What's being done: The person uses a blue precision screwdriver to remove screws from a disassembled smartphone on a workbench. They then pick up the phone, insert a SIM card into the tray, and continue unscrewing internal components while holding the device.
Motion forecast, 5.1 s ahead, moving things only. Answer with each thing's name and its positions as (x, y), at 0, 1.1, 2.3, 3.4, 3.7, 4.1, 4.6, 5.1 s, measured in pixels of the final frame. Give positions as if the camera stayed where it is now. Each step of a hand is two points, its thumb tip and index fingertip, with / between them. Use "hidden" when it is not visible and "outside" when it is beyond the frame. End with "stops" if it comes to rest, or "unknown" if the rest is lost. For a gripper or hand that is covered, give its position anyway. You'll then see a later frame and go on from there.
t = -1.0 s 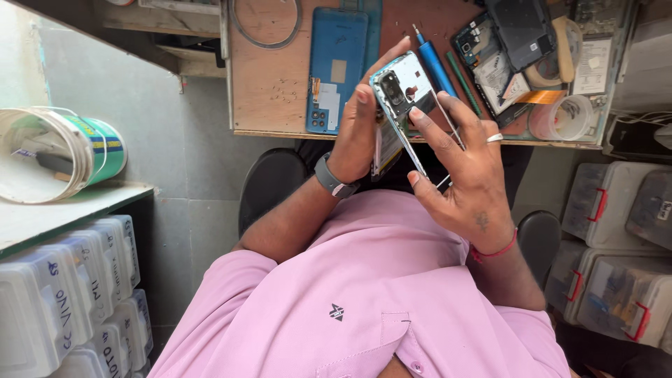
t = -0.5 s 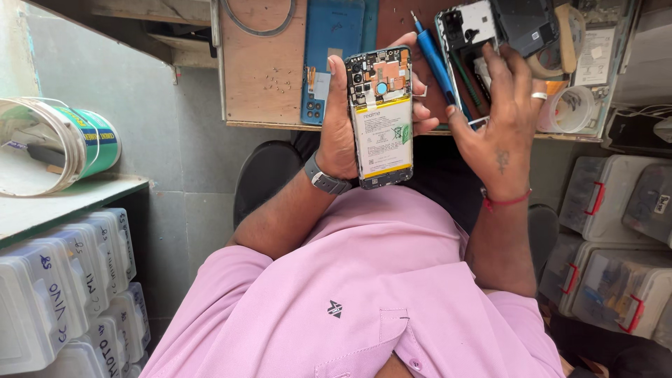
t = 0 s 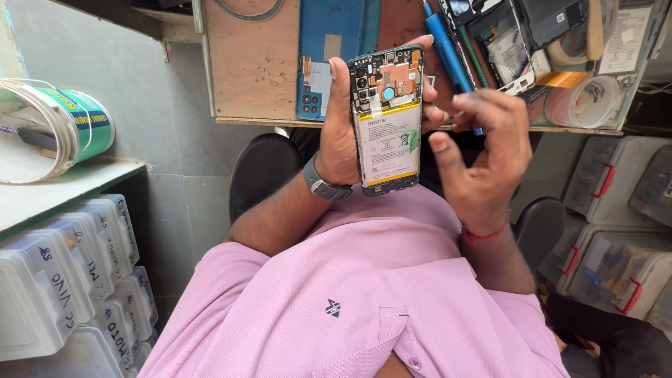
opened smartphone with exposed battery: (388, 121) (389, 123) (392, 136) (399, 134) (399, 135) (400, 139) stops
round blue fingerprint sensor with flex cable: (388, 93) (396, 99) (396, 106) (410, 110) (407, 108) (408, 114) (406, 116) (415, 115)
left hand: (324, 60)/(420, 47) (345, 74)/(411, 57) (336, 69)/(432, 62) (360, 80)/(426, 69) (356, 75)/(427, 65) (367, 89)/(426, 72) (366, 90)/(423, 65) (385, 93)/(432, 72)
right hand: (433, 129)/(460, 105) (388, 125)/(397, 135) (537, 111)/(523, 120) (412, 118)/(419, 121) (417, 123)/(424, 126) (414, 124)/(427, 137) (408, 122)/(429, 138) (417, 123)/(454, 128)

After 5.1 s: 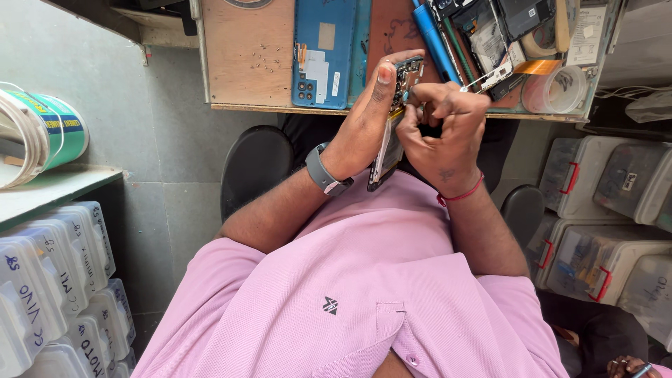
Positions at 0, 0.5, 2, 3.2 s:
opened smartphone with exposed battery: (392, 123) (399, 120) (400, 131) (186, 92)
round blue fingerprint sensor with flex cable: (405, 96) (407, 94) (406, 101) (326, 45)
left hand: (378, 71)/(419, 55) (369, 57)/(434, 53) (353, 60)/(438, 62) (37, 65)/(164, 7)
right hand: (407, 104)/(444, 104) (437, 101)/(483, 98) (443, 111)/(451, 116) (345, 31)/(356, 9)

